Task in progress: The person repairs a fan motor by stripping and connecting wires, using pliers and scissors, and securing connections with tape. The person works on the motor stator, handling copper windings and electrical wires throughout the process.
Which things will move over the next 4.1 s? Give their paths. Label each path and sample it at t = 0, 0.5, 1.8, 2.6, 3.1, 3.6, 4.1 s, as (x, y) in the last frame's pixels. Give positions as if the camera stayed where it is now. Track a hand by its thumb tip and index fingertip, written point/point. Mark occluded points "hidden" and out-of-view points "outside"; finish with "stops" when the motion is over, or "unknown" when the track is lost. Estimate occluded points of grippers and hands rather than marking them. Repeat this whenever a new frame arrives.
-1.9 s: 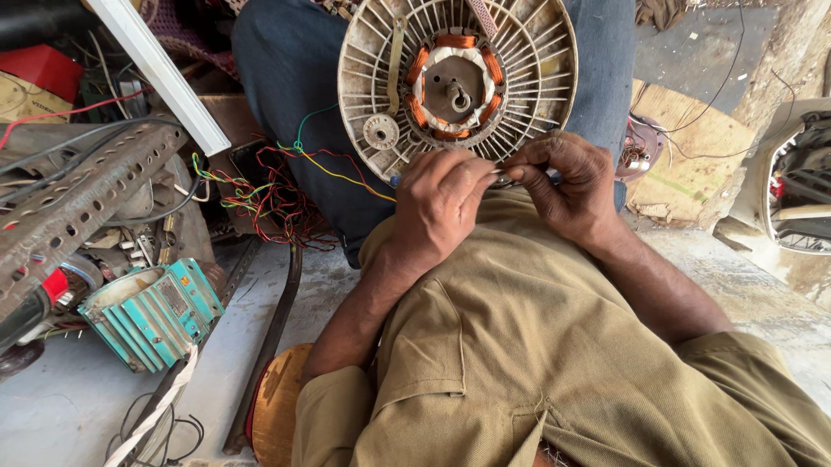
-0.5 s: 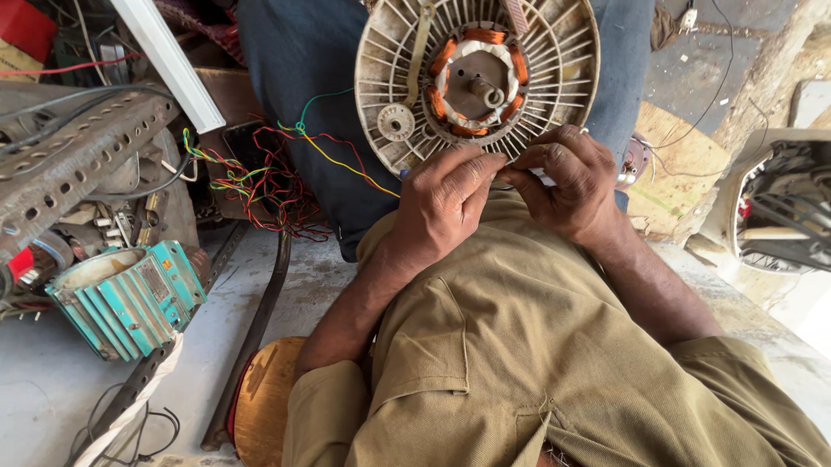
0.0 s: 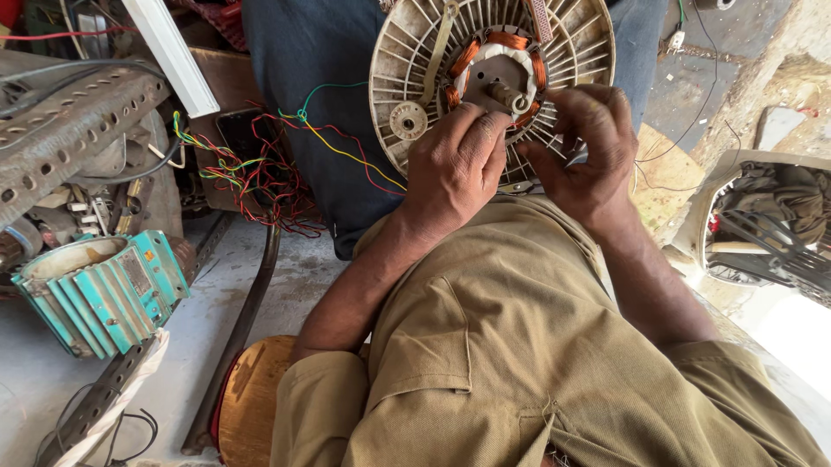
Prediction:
thin motor lead wire: (512, 126) (513, 123) (524, 121) stops
right hand: (515, 140)/(551, 90) (516, 130)/(521, 114) (528, 122)/(535, 129) (532, 125)/(530, 131) (527, 129)/(534, 119) (544, 128)/(535, 135) (542, 128)/(534, 134)

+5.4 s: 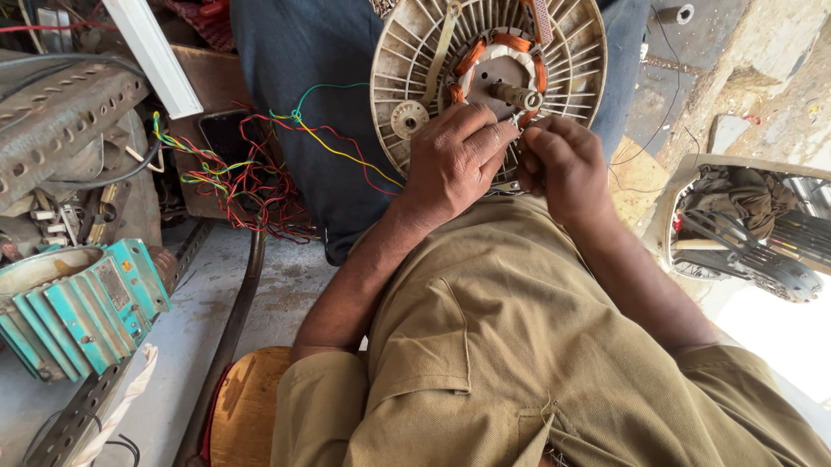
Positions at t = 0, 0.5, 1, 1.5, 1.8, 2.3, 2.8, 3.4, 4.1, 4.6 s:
thin motor lead wire: (518, 122) (519, 121) (518, 121) (517, 121) (514, 124) (521, 123) (517, 123) (516, 124) (507, 123) (501, 121)
left hand: (508, 141)/(513, 128) (507, 142)/(512, 127) (506, 140)/(511, 127) (507, 145)/(511, 126) (511, 137)/(504, 126) (508, 142)/(516, 120) (513, 137)/(512, 126) (508, 138)/(512, 126) (511, 140)/(532, 112) (496, 132)/(499, 120)
right hand: (536, 131)/(530, 147) (527, 133)/(529, 130) (523, 148)/(533, 123) (524, 133)/(526, 124) (521, 133)/(523, 131) (527, 131)/(529, 142) (530, 130)/(527, 148) (524, 138)/(530, 139) (551, 181)/(540, 162) (554, 202)/(552, 164)

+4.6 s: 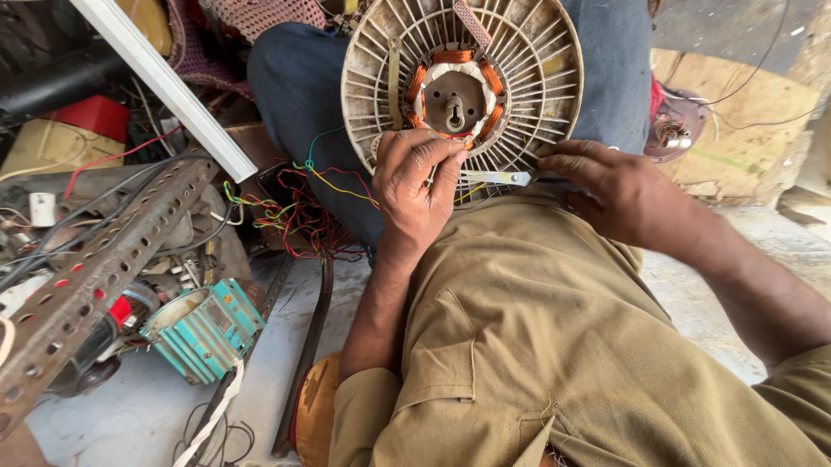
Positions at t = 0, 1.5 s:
right hand: (558, 199)/(542, 162) (568, 221)/(516, 185)

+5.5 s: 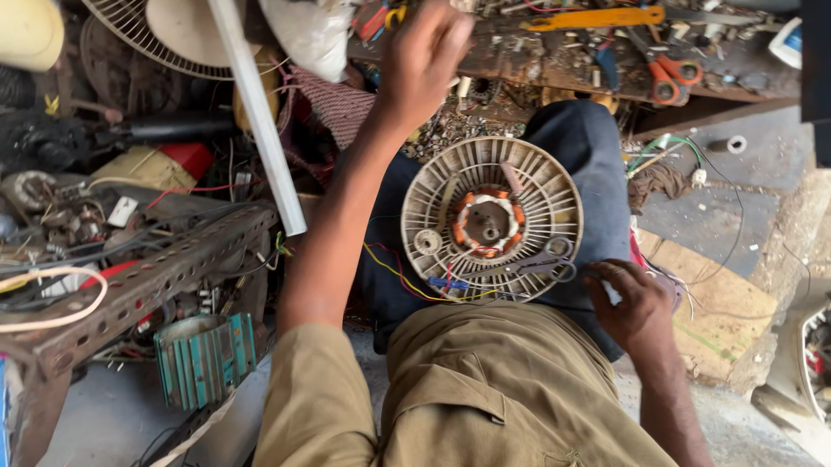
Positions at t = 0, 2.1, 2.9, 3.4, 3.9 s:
right hand: (590, 278)/(591, 268) (604, 252)/(619, 235) (515, 219)/(520, 208) (520, 213)/(522, 205) (521, 212)/(528, 212)

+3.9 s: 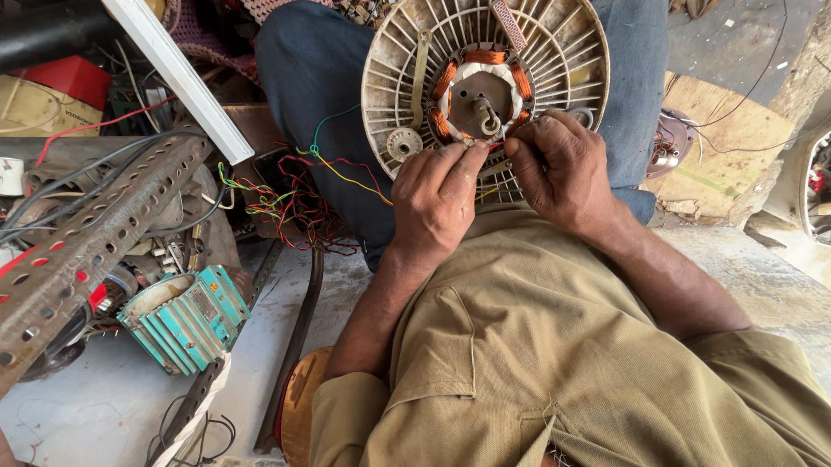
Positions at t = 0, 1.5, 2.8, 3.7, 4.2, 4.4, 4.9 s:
left hand: (478, 163)/(481, 141) (480, 150)/(473, 135) (480, 145)/(475, 134) (488, 145)/(484, 130) (481, 143)/(477, 134) (480, 143)/(477, 135) (493, 142)/(485, 133)
right hand: (510, 142)/(519, 141) (502, 149)/(499, 131) (504, 141)/(504, 128) (507, 137)/(508, 121) stops

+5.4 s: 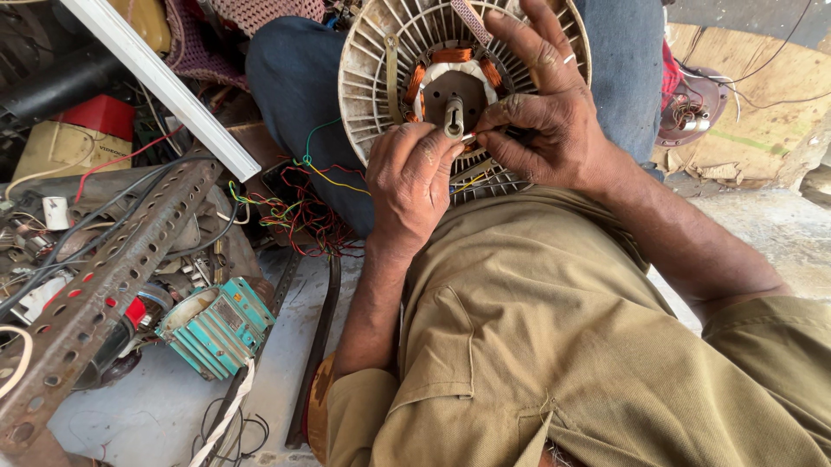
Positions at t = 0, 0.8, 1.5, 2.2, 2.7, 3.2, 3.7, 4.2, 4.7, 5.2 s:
thin motor lead wire: (473, 134) (470, 134) (474, 135) (472, 131) (468, 138) (473, 135) (475, 134) (478, 131) (479, 133) (444, 144)
left hand: (461, 144)/(453, 129) (463, 136)/(464, 118) (471, 140)/(468, 124) (472, 134)/(467, 120) (458, 140)/(455, 126) (455, 143)/(462, 127) (464, 140)/(468, 126) (469, 136)/(475, 123) (457, 145)/(455, 124) (437, 146)/(431, 131)
right hand: (482, 138)/(479, 119) (471, 151)/(481, 119) (483, 149)/(482, 112) (480, 146)/(478, 120) (475, 145)/(478, 125) (477, 139)/(481, 125) (484, 140)/(487, 122) (484, 138)/(487, 121) (496, 136)/(493, 117) (450, 161)/(447, 129)

